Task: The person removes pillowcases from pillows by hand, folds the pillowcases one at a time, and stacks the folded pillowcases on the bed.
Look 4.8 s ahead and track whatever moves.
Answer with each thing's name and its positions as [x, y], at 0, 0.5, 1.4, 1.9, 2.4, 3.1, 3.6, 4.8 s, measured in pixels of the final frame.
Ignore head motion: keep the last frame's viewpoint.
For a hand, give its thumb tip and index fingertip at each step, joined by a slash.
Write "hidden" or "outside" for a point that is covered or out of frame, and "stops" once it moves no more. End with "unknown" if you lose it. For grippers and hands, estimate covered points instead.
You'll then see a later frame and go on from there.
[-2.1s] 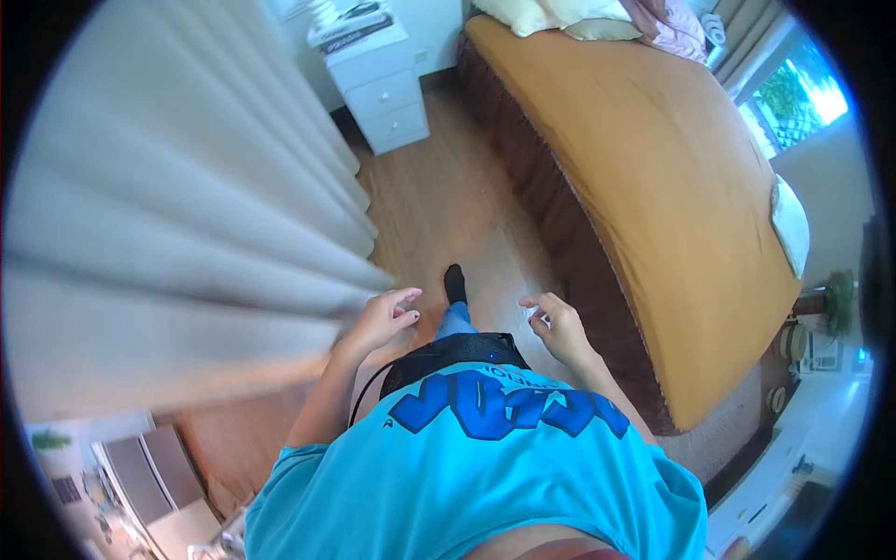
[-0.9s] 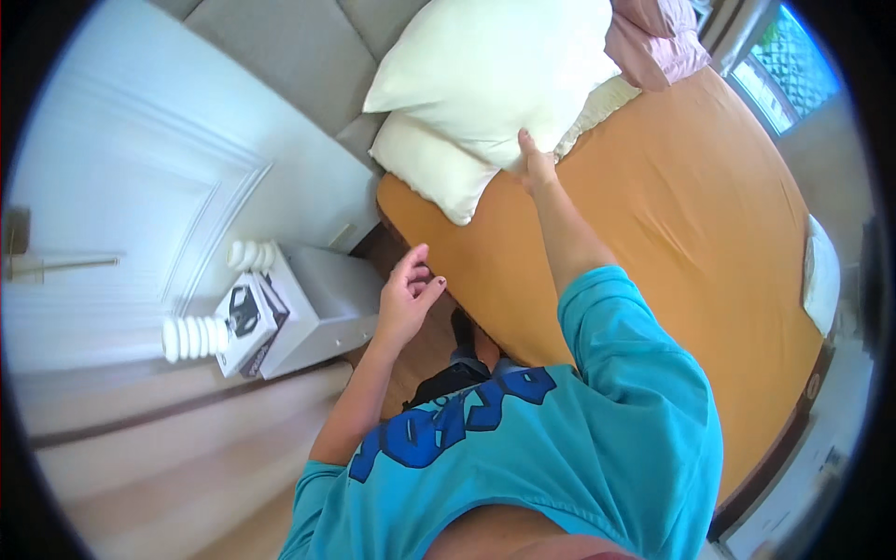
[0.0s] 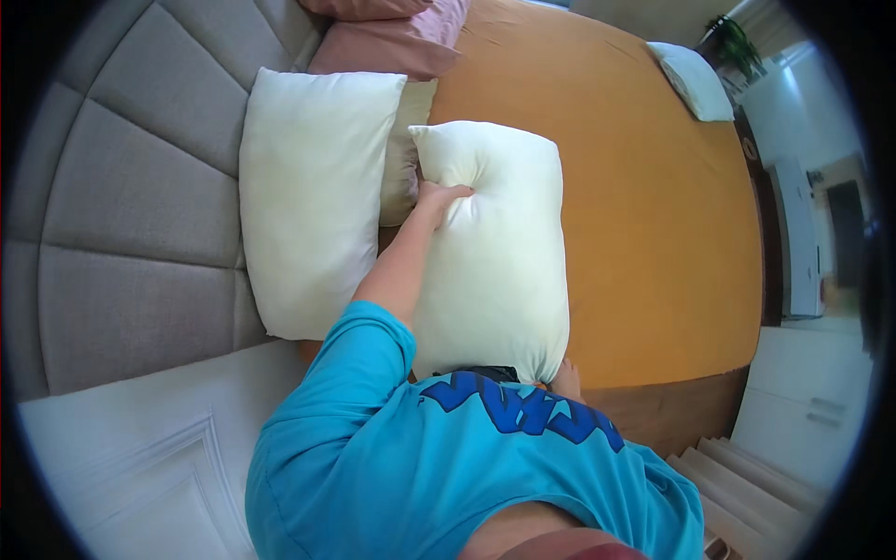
white pillow: [493, 252] [535, 183] [549, 260] [616, 109] [637, 256] [596, 289] [590, 263] [563, 285]
cream pillowcase: [493, 252] [535, 183] [549, 260] [616, 109] [655, 264] [596, 289] [590, 263] [546, 229]
left hand: [474, 190]/[440, 175] [519, 137]/[490, 88] [517, 196]/[490, 196] [664, 125]/[598, 27] [635, 255]/[656, 240] [660, 249]/[658, 245] [639, 372]/[666, 378] [574, 317]/[583, 312]
right hand: [546, 378]/[545, 362] [544, 315]/[554, 285] [625, 242]/[623, 242] [674, 206]/[678, 183] [640, 286]/[664, 271] [698, 339]/[709, 348] [685, 401]/[701, 416] [588, 359]/[611, 297]

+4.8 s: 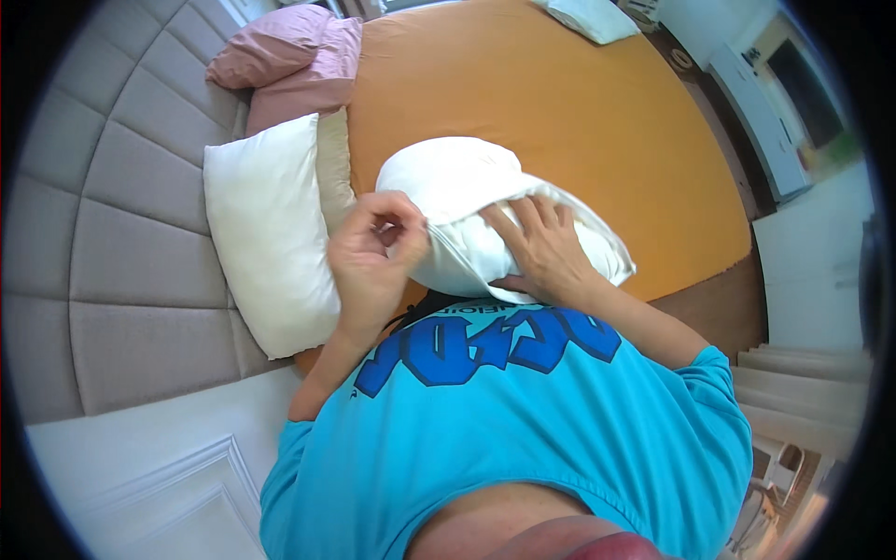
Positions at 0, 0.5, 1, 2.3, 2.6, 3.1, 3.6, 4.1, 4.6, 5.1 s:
white pillow: [490, 231] [522, 197] [520, 101] [448, 244] [442, 221] [453, 215] [433, 144] [420, 205] [449, 207] [457, 247]
cream pillowcase: [455, 189] [507, 257] [443, 146] [415, 159] [362, 182] [415, 156] [530, 264] [566, 257] [562, 89] [568, 211]
left hand: [416, 223]/[414, 214] [363, 176]/[375, 167] [538, 241]/[567, 214] [363, 177]/[366, 167] [355, 131]/[351, 109] [486, 320]/[502, 218] [299, 92]/[296, 91] [313, 160]/[324, 144] [259, 257]/[288, 256] [473, 262]/[442, 203]
right hand: [511, 279]/[487, 209] [538, 216]/[535, 177] [485, 31]/[503, 11] [523, 275]/[507, 260] [472, 145]/[440, 97] [499, 209]/[477, 186] [564, 198]/[557, 181] [556, 184]/[546, 173] [546, 92]/[540, 87] [546, 284]/[547, 273]

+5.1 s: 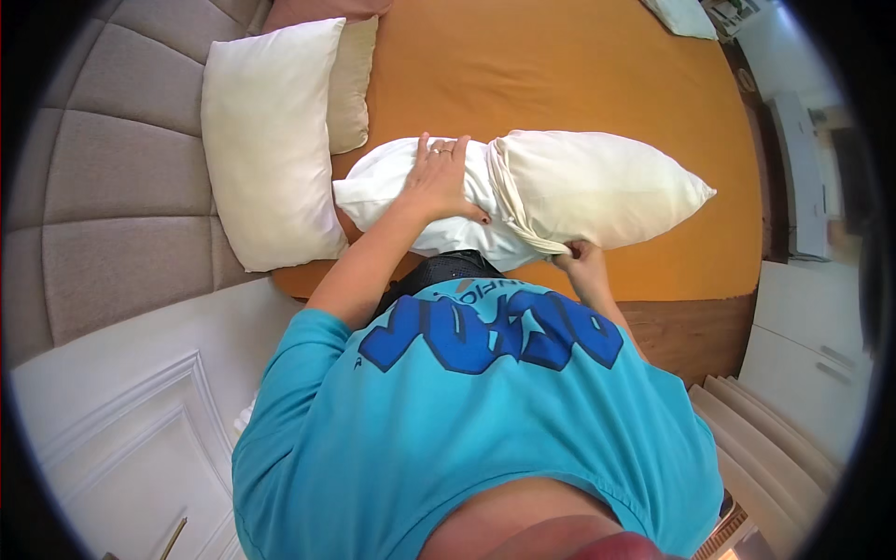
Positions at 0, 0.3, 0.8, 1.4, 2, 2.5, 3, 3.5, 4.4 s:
white pillow: [469, 196] [473, 205] [532, 148] [478, 211] [470, 194] stops
cream pillowcase: [595, 189] [602, 196] [686, 114] [630, 193] [746, 121] [697, 140] [582, 128] [501, 33] [408, 76]
left hand: [481, 213]/[463, 142] [494, 203]/[486, 184] [422, 159]/[457, 143] [373, 262]/[386, 257] [728, 130]/[731, 93] [514, 228]/[546, 184] [476, 229]/[470, 223] outside/[352, 3] [244, 147]/[221, 146]
right hand: [551, 256]/[554, 245] [529, 199]/[530, 175] [734, 140]/[736, 138] [739, 159]/[740, 153] [747, 103]/[750, 88] [785, 118]/[795, 134] [650, 64]/[635, 51] [622, 16]/outside [764, 218]/[793, 204]

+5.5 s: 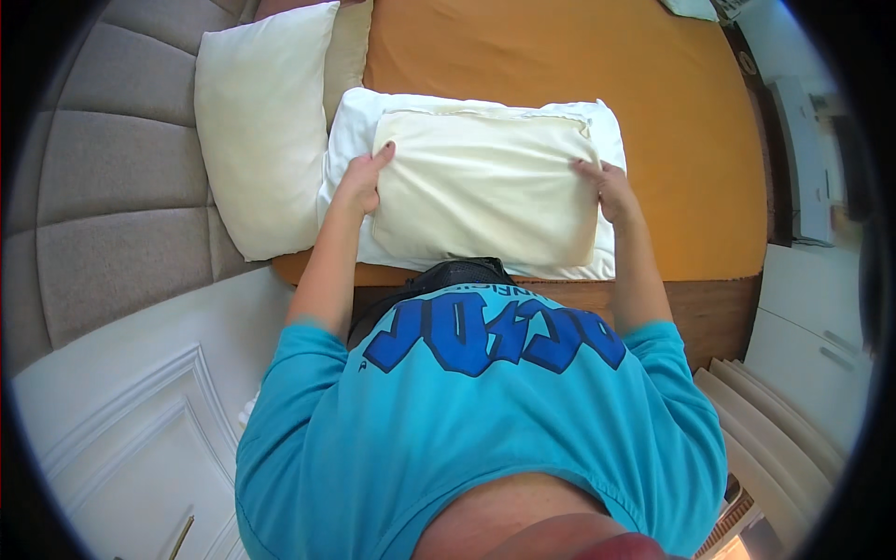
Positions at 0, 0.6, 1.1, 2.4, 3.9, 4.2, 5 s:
cream pillowcase: [484, 186] [510, 176] [561, 226] stops
white pillow: [263, 133] [263, 133] [267, 124] [644, 126] [600, 120] [577, 127] [586, 123]
cream pillowcase: [263, 133] [263, 133] [267, 124] [644, 126] [600, 108] [574, 107] [586, 53]
left hand: [396, 144]/[398, 150] [422, 197]/[406, 175] [259, 232]/[274, 240] [608, 209]/[626, 197] [423, 190]/[423, 186] [426, 173]/[412, 150] [473, 61]/[486, 62]
right hand: [578, 160]/[580, 166] [636, 194]/[632, 189] [481, 203]/[487, 171] [642, 208]/[664, 190] [681, 194]/[674, 160] [650, 221]/[641, 196] [576, 111]/[568, 88]

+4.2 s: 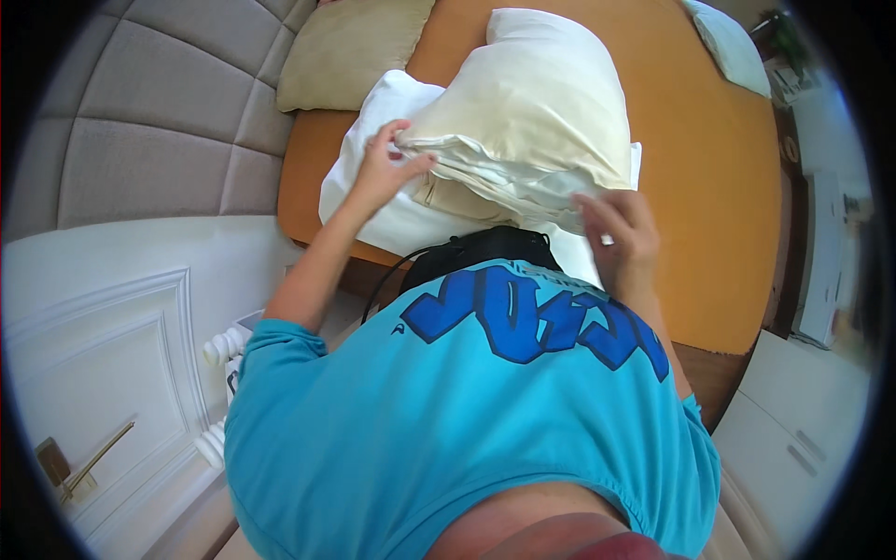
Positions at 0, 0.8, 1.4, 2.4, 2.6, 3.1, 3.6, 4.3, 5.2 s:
white pillow: [529, 126] [555, 132] [577, 133] [653, 51] [669, 69] [673, 69] [636, 211] [698, 235] [638, 220]
cream pillowcase: [529, 109] [569, 74] [588, 80] [621, 78] [654, 108] [613, 94] [631, 130] [666, 140] [635, 122]
left hand: [416, 150]/[410, 130] [474, 69]/[487, 72] [506, 74]/[512, 82] [657, 168]/[674, 159] [653, 144]/[675, 127] [632, 189]/[639, 182] [535, 159]/[555, 143] [654, 122]/[675, 135] [591, 142]/[607, 124]
right hand: [594, 224]/[583, 195] [553, 123]/[552, 104] [562, 138]/[570, 102] [742, 54]/[736, 47] [754, 64]/[744, 64] [705, 67]/[720, 38] [641, 308]/[649, 291] [652, 236]/[667, 213] [610, 234]/[641, 220]

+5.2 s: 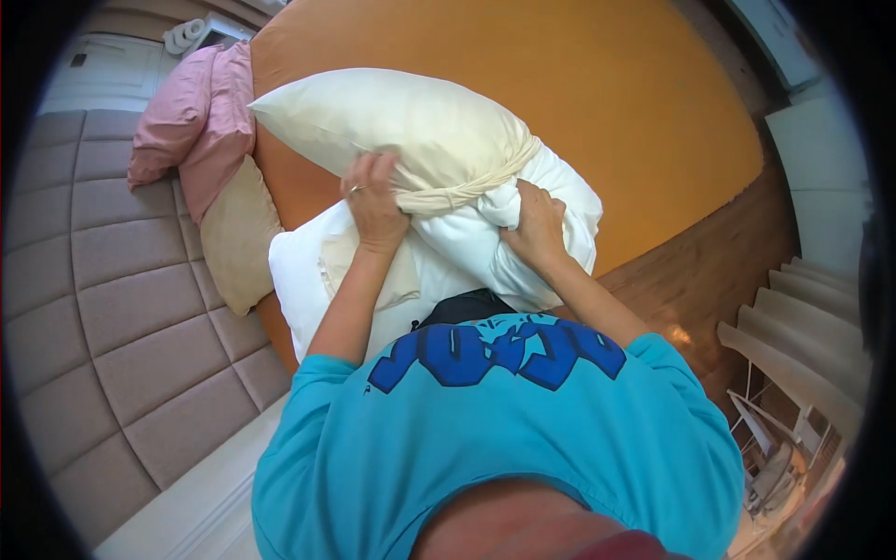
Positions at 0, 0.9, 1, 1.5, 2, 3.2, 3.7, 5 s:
white pillow: [490, 210] [513, 213] [501, 209] [509, 201] [527, 201] [524, 180] [581, 128] [542, 247]
cream pillowcase: [406, 133] [420, 139] [406, 129] [471, 82] [389, 89] [507, 65] [408, 111] [383, 185]
left hand: [405, 181]/[392, 160] [410, 227]/[410, 206] [411, 196]/[417, 165] [393, 59]/[397, 63] [323, 106]/[320, 110] [453, 49]/[456, 44] [347, 55]/[352, 53] [289, 265]/[264, 194]
right hand: [506, 222]/[521, 184] [551, 186]/[569, 147] [520, 183]/[530, 155] [503, 300]/[519, 296] [633, 300]/[636, 287] [554, 241]/[546, 227] [684, 193]/[694, 168] outside

